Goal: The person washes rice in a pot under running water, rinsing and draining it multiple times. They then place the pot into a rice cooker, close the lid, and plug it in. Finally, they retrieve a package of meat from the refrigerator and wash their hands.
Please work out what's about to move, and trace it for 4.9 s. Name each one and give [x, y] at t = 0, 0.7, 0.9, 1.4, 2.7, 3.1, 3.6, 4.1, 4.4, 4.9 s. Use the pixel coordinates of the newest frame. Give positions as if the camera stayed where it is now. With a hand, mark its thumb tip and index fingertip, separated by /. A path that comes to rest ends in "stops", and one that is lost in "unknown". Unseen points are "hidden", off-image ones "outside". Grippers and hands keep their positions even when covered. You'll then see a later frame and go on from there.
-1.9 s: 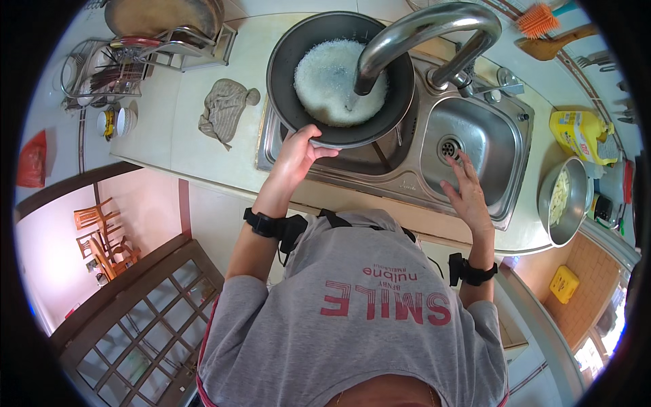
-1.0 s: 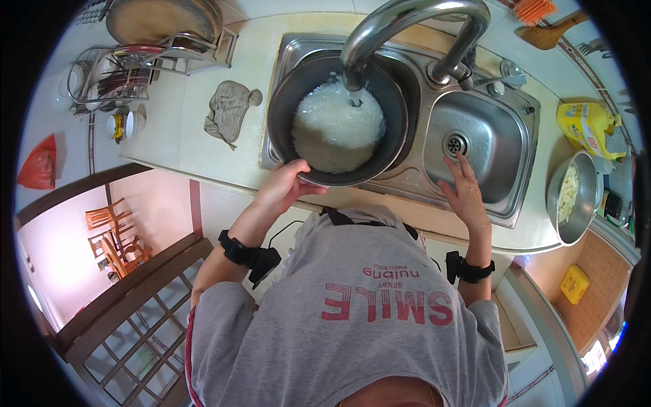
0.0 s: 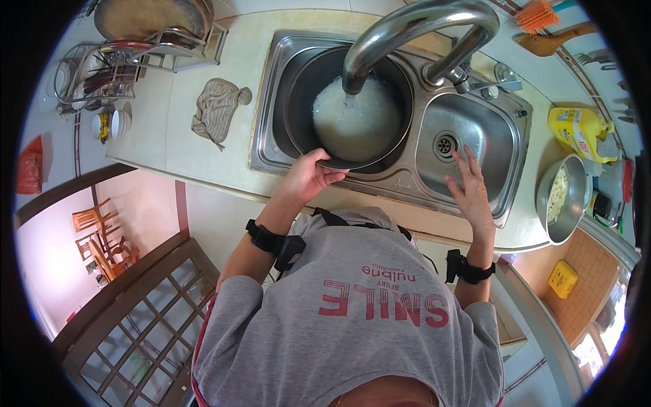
dark rice cooker inner pot: [349, 107] [339, 108] [344, 114] [345, 122] [427, 173] [438, 178] [446, 179] [454, 180] stops
chrome faucet lever: [503, 84] [503, 84] [503, 84] [498, 56] [489, 61] stops
left hand: [323, 152]/[335, 156] [314, 154]/[327, 156] [319, 159]/[333, 160] [319, 166]/[333, 166] [379, 177]/[377, 136] [390, 186]/[390, 146] unknown
right hand: [451, 176]/[455, 150] [395, 102]/[393, 57] [396, 96]/[395, 55] [494, 59]/[500, 55] [451, 149]/[439, 130] [388, 105]/[379, 109] [382, 188]/[373, 172] [418, 124]/[417, 129] [426, 144]/[420, 144] [400, 138]/[381, 144]

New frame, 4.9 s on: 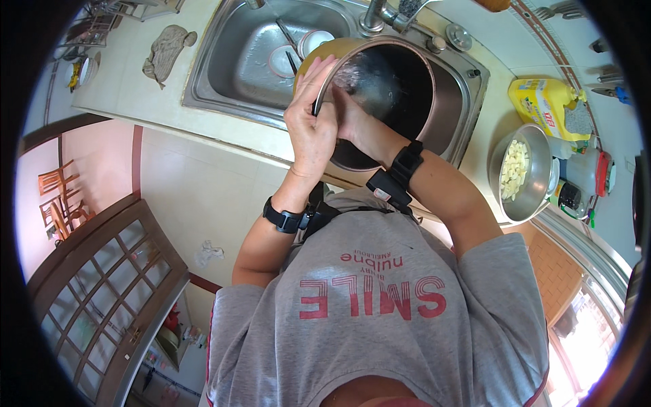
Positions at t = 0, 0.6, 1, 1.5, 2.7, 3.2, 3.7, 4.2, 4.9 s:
left hand: [320, 106]/[333, 62] [305, 114]/[310, 73] [315, 117]/[324, 72] [324, 110]/[337, 67] [311, 112]/[317, 68] [314, 112]/[321, 68] [318, 113]/[326, 71] [311, 116]/[319, 77] [311, 118]/[320, 76]
right hand: [326, 76]/[307, 82] [347, 58]/[336, 58] [335, 61]/[348, 58] [354, 98]/[350, 104] [349, 76]/[336, 78] [343, 75]/[352, 69] [337, 104]/[327, 108] [341, 70]/[325, 69] [337, 76]/[330, 77]

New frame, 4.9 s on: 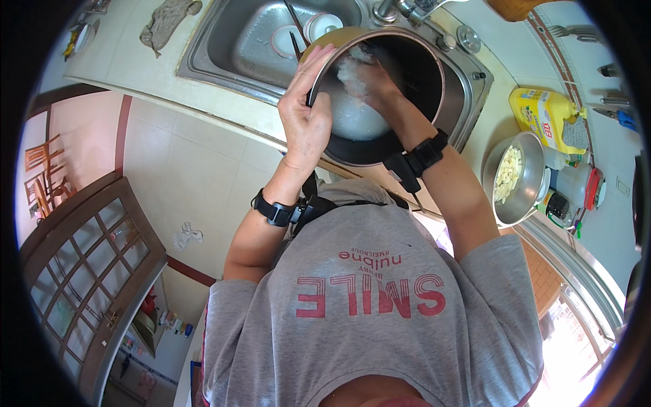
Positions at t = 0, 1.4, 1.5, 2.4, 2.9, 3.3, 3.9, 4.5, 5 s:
dark rice cooker inner pot: [375, 97] [375, 96] [374, 96] [377, 94] [377, 93] [373, 96] [363, 92] [369, 93] [381, 95]
left hand: [318, 97]/[335, 53] [322, 90]/[338, 51] [321, 90]/[336, 51] [321, 90]/[335, 48] [320, 91]/[334, 51] [313, 94]/[320, 52] [298, 88]/[299, 50] [310, 89]/[322, 48] [332, 89]/[351, 47]
right hand: [344, 59]/[336, 61] [352, 65]/[335, 66] [353, 61]/[339, 64] [366, 84]/[356, 86] [332, 52]/[315, 52] [348, 45]/[332, 45] [299, 53]/[300, 49] [358, 74]/[358, 72] [360, 94]/[351, 95]

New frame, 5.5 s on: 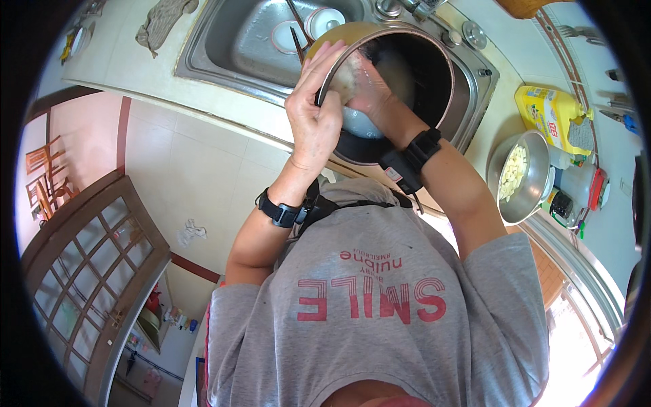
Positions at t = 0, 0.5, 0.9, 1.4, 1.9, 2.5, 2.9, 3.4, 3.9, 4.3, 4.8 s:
dark rice cooker inner pot: [384, 96] [380, 95] [381, 95] [389, 101] [385, 91] [377, 88] [361, 83] [341, 83] [294, 62] [207, 53] [170, 64]
left hand: [328, 94]/[345, 51] [320, 93]/[335, 49] [323, 90]/[337, 47] [336, 92]/[356, 52] [331, 83]/[347, 42] [318, 83]/[326, 41] [294, 77]/[297, 41] [264, 66]/[273, 54] [224, 42]/[244, 31] [152, 57]/[155, 23] [119, 68]/[124, 36]
right hand: [343, 51]/[322, 51] [371, 45]/[359, 50] [349, 120]/[343, 93] [370, 118]/[371, 117] [388, 59]/[370, 71] [359, 101]/[369, 84] [422, 90]/[432, 90] [412, 82]/[430, 86] [371, 31]/[392, 46] [274, 26]/[283, 38] [230, 28]/[227, 45]

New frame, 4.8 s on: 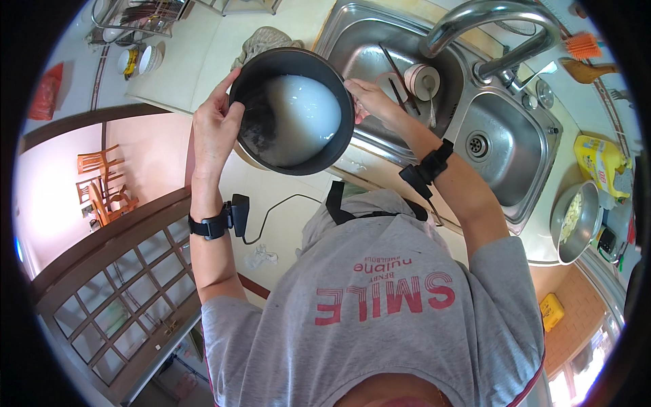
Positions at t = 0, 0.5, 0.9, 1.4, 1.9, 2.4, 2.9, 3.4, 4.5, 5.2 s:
dark rice cooker inner pot: [291, 111] [294, 106] [301, 97] [304, 95] [313, 95] [325, 92] [330, 93] [334, 92] stops
left hand: [235, 107]/[237, 71] [238, 97]/[240, 64] [251, 82]/[254, 51] [260, 71]/[266, 41] [280, 63]/[287, 36] [299, 57]/[307, 32] [310, 54]/[317, 31] [319, 49]/[326, 30] [334, 46]/[339, 29] [339, 45]/[344, 29]
right hand: [347, 80]/[342, 96] [354, 72]/[343, 83] [363, 72]/[344, 77] [370, 76]/[348, 77] [372, 84]/[348, 83] [385, 87]/[358, 86] [387, 88]/[352, 81] [387, 87]/[352, 81] [381, 90]/[350, 86] [379, 95]/[349, 94]

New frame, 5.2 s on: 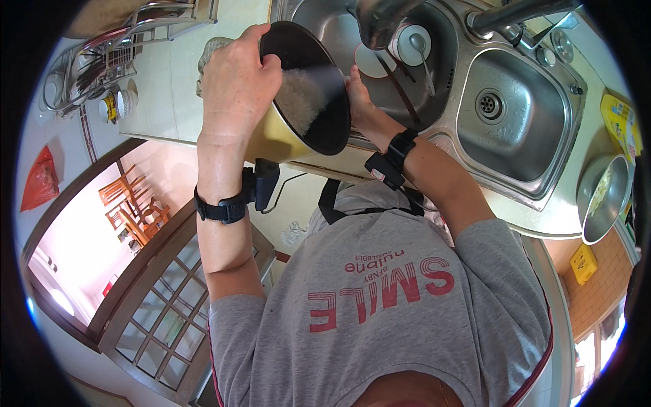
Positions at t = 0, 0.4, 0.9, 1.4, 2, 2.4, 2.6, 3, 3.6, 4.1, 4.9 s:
dark rice cooker inner pot: [301, 90] [303, 89] [305, 88] [306, 88] [307, 99] [358, 109] [371, 107] [360, 91] [352, 108] [325, 99] [374, 87]
chrome faucet lever: [559, 23] [559, 23] [559, 23] [559, 23] [559, 23] [559, 23] [559, 25] [566, 58] [560, 54] stops
left hand: [264, 57]/[266, 31] [267, 55]/[269, 29] [269, 53]/[271, 29] [272, 51]/[274, 27] [246, 112]/[228, 87] [311, 143]/[321, 133] [326, 142]/[335, 134] [322, 137]/[329, 112] [295, 133]/[265, 85] [263, 132]/[222, 70] [346, 140]/[362, 139]
right hand: [356, 69]/[323, 76] [355, 68]/[323, 77] [356, 68]/[321, 78] [354, 68]/[323, 78] [353, 65]/[347, 61] [415, 53]/[415, 46] [513, 38]/[518, 31] [519, 65]/[527, 39] [416, 123]/[409, 112] [387, 111]/[382, 98] [455, 74]/[444, 29]

